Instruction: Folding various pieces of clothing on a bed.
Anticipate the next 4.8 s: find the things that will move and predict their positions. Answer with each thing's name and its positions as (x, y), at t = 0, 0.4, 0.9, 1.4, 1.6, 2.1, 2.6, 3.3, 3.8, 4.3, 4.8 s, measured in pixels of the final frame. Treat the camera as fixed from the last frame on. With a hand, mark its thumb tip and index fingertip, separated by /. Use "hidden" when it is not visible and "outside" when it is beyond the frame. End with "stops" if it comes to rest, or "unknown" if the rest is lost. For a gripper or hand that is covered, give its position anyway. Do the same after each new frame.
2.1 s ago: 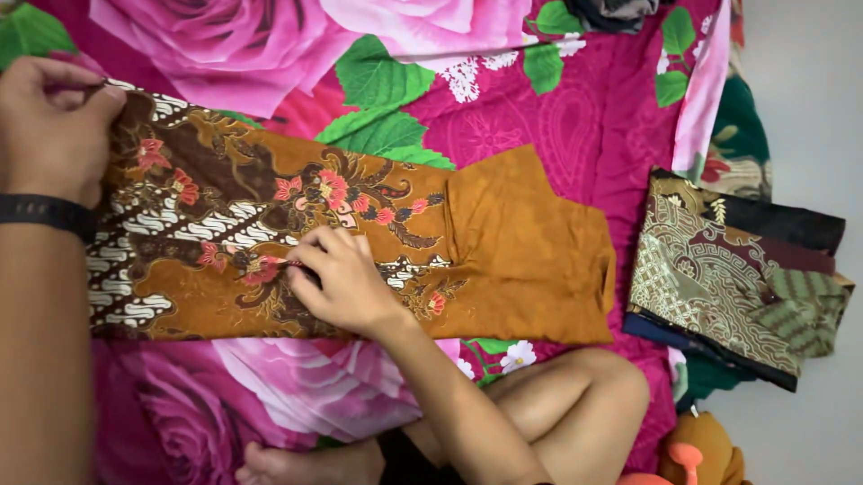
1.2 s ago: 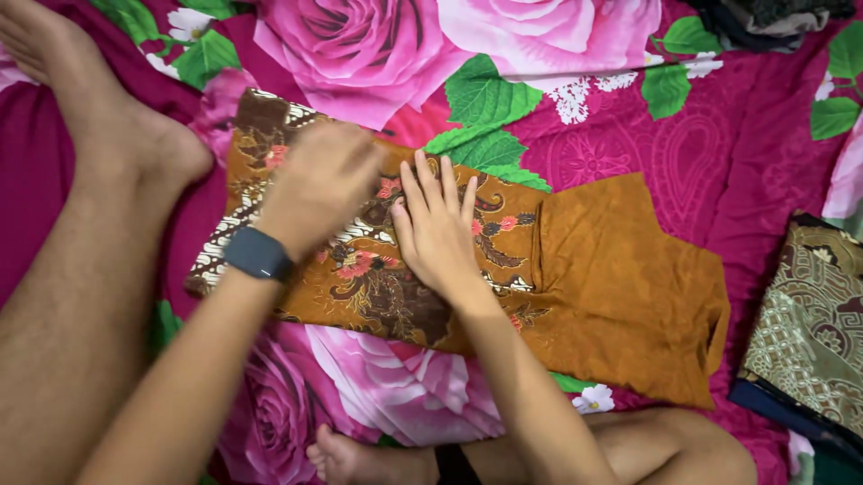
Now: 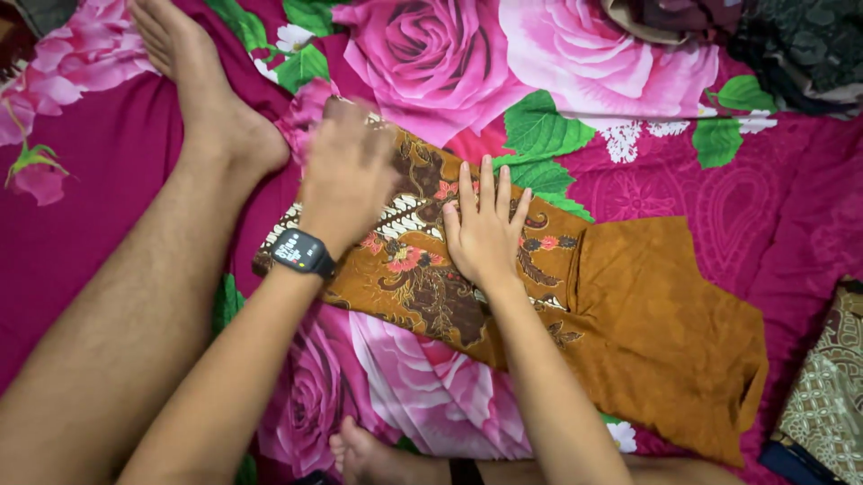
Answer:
orange-brown batik shirt: (512, 276) (512, 276) (512, 276) (529, 288) (528, 285) (532, 294) stops
left hand: (393, 169)/(377, 118) (381, 174)/(367, 116) (321, 230)/(336, 202) (310, 221)/(305, 211) (312, 207)/(304, 197) (436, 332)/(447, 295) (361, 285)/(359, 231) (440, 328)/(452, 286) (377, 294)/(348, 227) (392, 316)/(393, 267) (457, 320)/(467, 276)
right hand: (448, 206)/(466, 164) (509, 220)/(532, 182) (582, 351)/(590, 319) (578, 330)/(585, 320) (585, 324)/(592, 317) (492, 347)/(504, 310) (497, 353)/(511, 309) (456, 330)/(476, 288) (614, 396)/(642, 355) (588, 397)/(604, 353) (567, 378)/(594, 332)

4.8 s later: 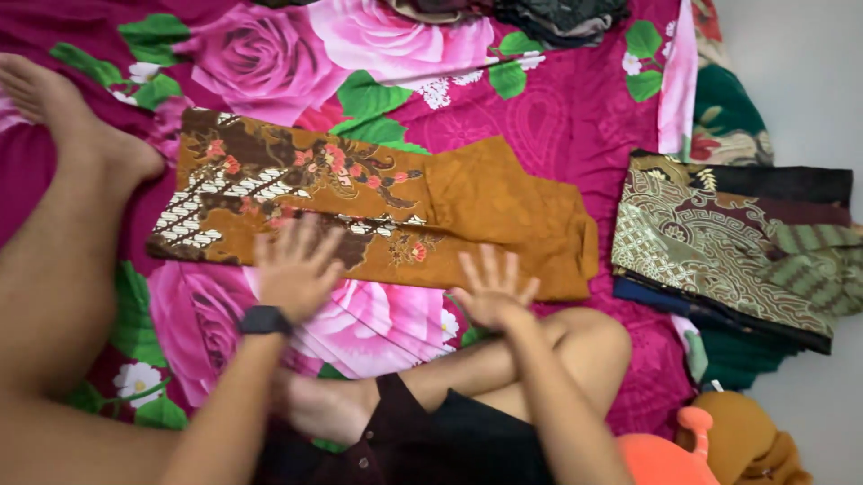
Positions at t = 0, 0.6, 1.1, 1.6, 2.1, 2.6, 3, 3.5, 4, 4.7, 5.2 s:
orange-brown batik shirt: (380, 213) (380, 213) (393, 209) (386, 208) (416, 226) (374, 211) (383, 204) (389, 204) (369, 202) stops
left hand: (339, 265)/(338, 228) (367, 262)/(374, 236) (447, 282)/(451, 251) (420, 285)/(408, 273) (280, 266)/(267, 249) (262, 225)/(255, 216) (443, 168)/(431, 149) (481, 217)/(486, 207) (459, 233)/(438, 211) (473, 253)/(478, 217) (472, 251)/(477, 219)
right hand: (451, 293)/(465, 252) (510, 261)/(521, 263) (542, 268)/(549, 260) (502, 296)/(517, 295) (517, 301)/(533, 301) (559, 257)/(571, 256) (544, 227)/(546, 234) (603, 219)/(594, 220) (541, 218)/(559, 209) (492, 235)/(499, 204) (480, 235)/(484, 200)

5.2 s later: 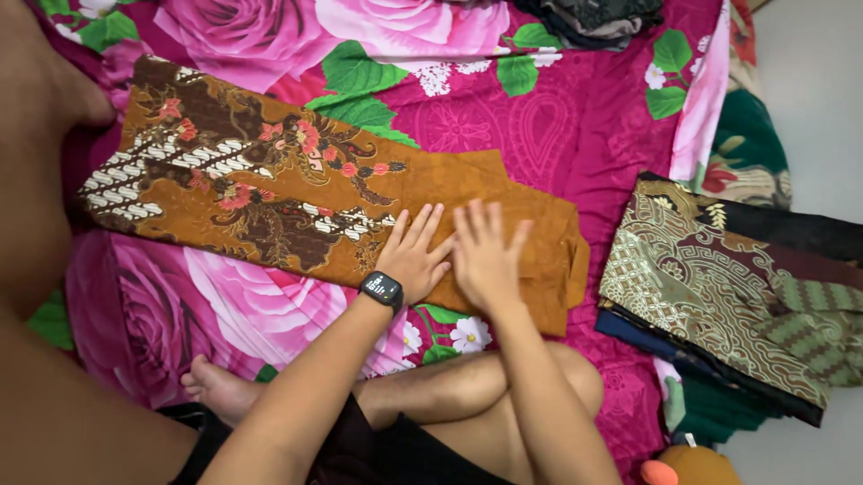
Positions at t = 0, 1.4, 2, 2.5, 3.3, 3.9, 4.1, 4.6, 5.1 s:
left hand: (447, 264)/(458, 230) (453, 273)/(454, 234) (430, 311)/(456, 283) (435, 247)/(431, 240) (424, 211)/(413, 176) (431, 202)/(427, 174) (433, 200)/(431, 173) (431, 272)/(440, 263) (433, 276)/(444, 270)
right hand: (460, 246)/(469, 209) (497, 235)/(510, 210) (536, 228)/(539, 216) (512, 223)/(520, 212) (513, 229)/(517, 230) (512, 222)/(527, 209) (511, 226)/(533, 206) (519, 222)/(532, 198) (474, 263)/(474, 241)

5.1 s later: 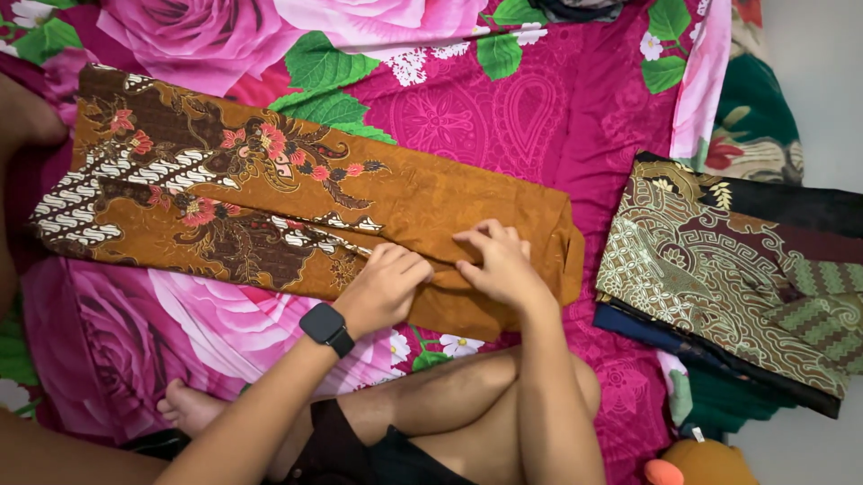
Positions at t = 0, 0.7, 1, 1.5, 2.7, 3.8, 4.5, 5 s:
left hand: (413, 284)/(424, 277) (414, 274)/(424, 270) (411, 269)/(421, 265) (410, 250)/(421, 240) (443, 277)/(451, 239) (423, 280)/(435, 238) (385, 299)/(366, 283) (362, 295)/(340, 281)
right hand: (459, 264)/(458, 241) (462, 254)/(481, 279) (458, 264)/(472, 272) (485, 257)/(502, 252) (505, 242)/(518, 226) (423, 290)/(428, 276) (538, 320)/(549, 313) (447, 310)/(474, 310)

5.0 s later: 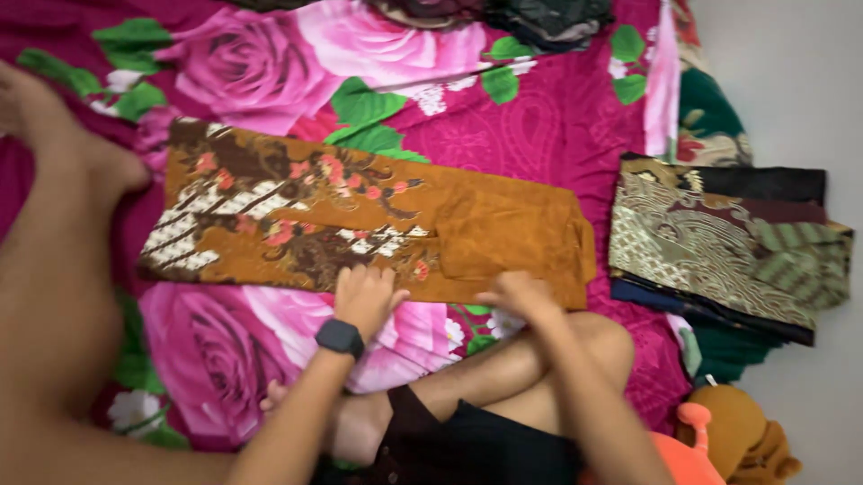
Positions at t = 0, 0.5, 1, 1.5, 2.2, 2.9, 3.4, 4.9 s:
orange-brown batik shirt: (371, 222) (380, 224) (382, 241) stops
left hand: (408, 293)/(387, 284) (213, 275)/(184, 265) (267, 301)/(259, 258) (195, 259)/(160, 221) (240, 259)/(224, 223) (240, 257)/(213, 215) (245, 258)/(220, 224) (290, 202)/(280, 166)
right hand: (477, 301)/(499, 299) (534, 306)/(553, 307) (317, 320)/(326, 276) (343, 306)/(351, 268) (286, 278)/(290, 237) (289, 278)/(292, 238) (290, 276)/(294, 238) (294, 209)/(294, 169)

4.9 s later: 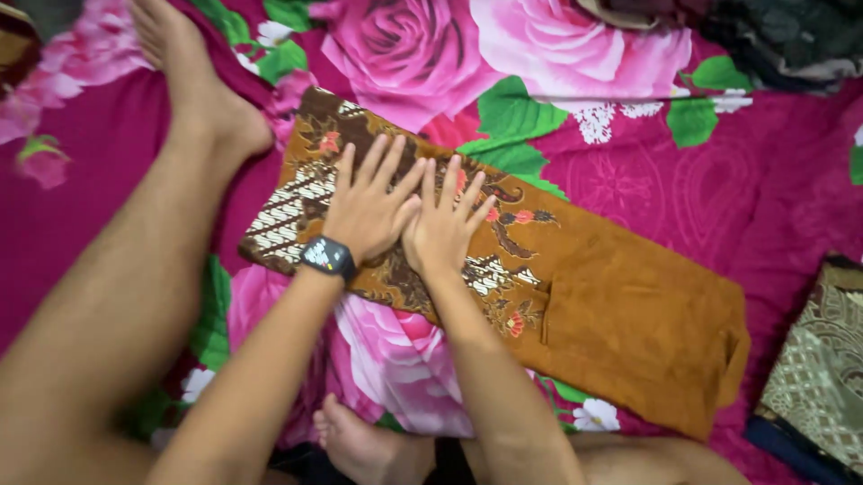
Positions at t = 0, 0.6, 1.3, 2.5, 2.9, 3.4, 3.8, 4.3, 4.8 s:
orange-brown batik shirt: (496, 259) (496, 259) (493, 252) (620, 295) (593, 296) (588, 315) stops
left hand: (418, 200)/(421, 158) (392, 220)/(392, 180) (328, 169)/(294, 164) (558, 281)/(537, 250) (498, 285)/(489, 280) (545, 262)/(548, 219) (564, 268)/(565, 220) (551, 250)/(543, 209) (587, 277)/(588, 226)
right hand: (417, 203)/(432, 160) (418, 196)/(438, 160) (498, 346)/(493, 313) (706, 313)/(736, 314) (690, 313)/(724, 304) (669, 276)/(703, 252) (603, 264)/(614, 232) (663, 272)/(693, 253) (610, 265)/(628, 232)

